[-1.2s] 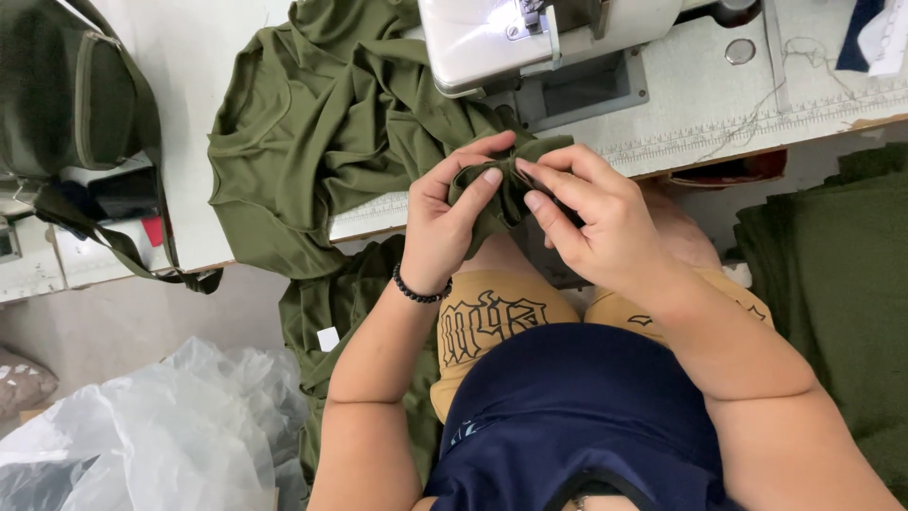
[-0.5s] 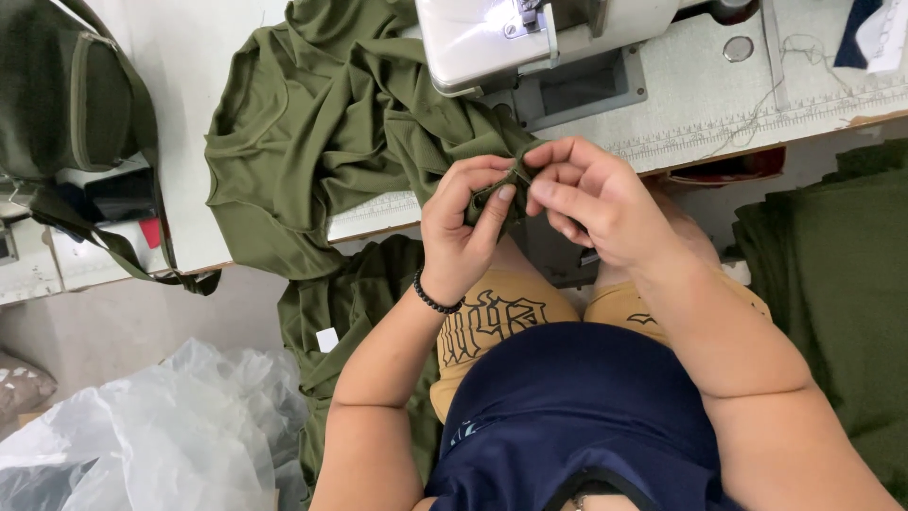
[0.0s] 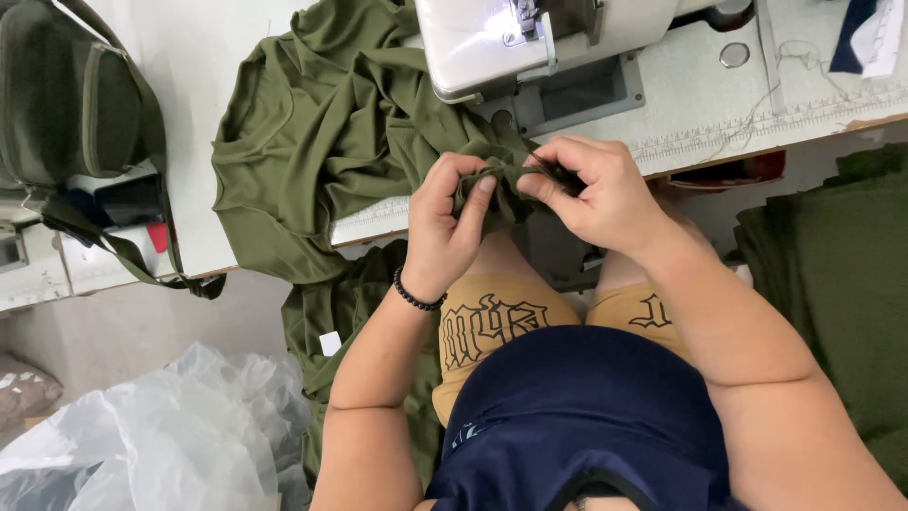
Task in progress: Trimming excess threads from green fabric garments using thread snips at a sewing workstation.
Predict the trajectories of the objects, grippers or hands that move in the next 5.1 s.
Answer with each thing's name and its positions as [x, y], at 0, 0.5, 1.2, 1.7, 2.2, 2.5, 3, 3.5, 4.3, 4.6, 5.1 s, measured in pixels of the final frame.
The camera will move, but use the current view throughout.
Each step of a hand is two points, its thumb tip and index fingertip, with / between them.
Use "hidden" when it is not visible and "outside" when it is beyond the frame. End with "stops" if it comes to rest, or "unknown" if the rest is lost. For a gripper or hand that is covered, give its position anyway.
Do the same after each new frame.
black thread snips: [559, 176] [561, 154] [550, 192] [540, 183] [571, 182] [548, 170] [565, 143] [535, 196] [548, 186] [551, 185] [545, 179]
left hand: [485, 175]/[492, 173] [481, 166]/[491, 159] [489, 178]/[500, 169] [490, 175]/[506, 176] [488, 179]/[505, 181] [440, 158]/[459, 159] [493, 162]/[499, 159] [484, 167]/[497, 163] [493, 178]/[492, 174] [496, 181]/[497, 182] [476, 174]/[481, 173]
right hand: [516, 176]/[523, 167] [558, 165]/[541, 139] [529, 186]/[520, 171] [542, 179]/[522, 183] [524, 192]/[531, 140] [516, 162]/[520, 172] [534, 140]/[535, 124] [514, 188]/[507, 165] [531, 182]/[513, 181] [526, 181]/[516, 183] [502, 183]/[510, 164]

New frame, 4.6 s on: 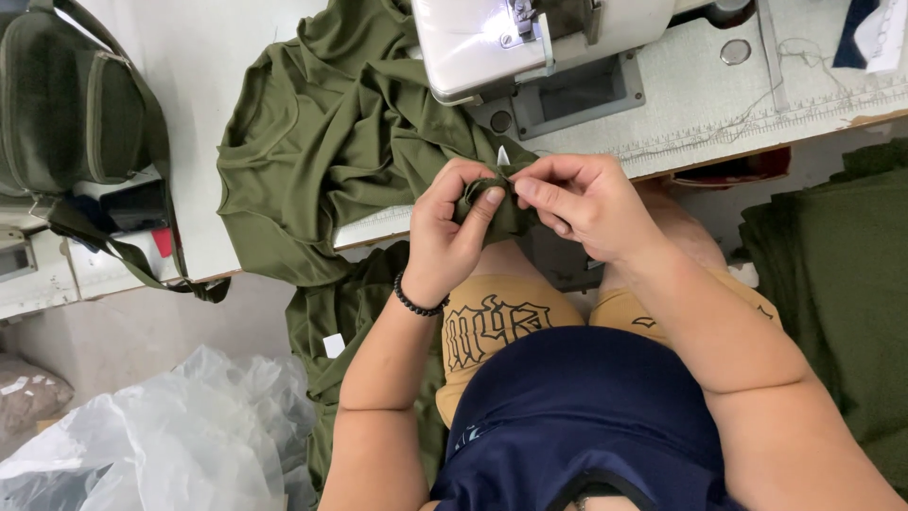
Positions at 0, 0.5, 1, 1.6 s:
olive green garment: [421, 142] [419, 132] [460, 141] [471, 115]
black thread snips: [550, 186] [543, 181] [625, 99] [583, 55]
left hand: [494, 183]/[495, 184] [474, 177]/[479, 175] [504, 185]/[497, 185] [425, 71]/[418, 76]
right hand: [525, 183]/[515, 185] [501, 185]/[508, 166] [583, 117]/[593, 107] [536, 57]/[557, 60]

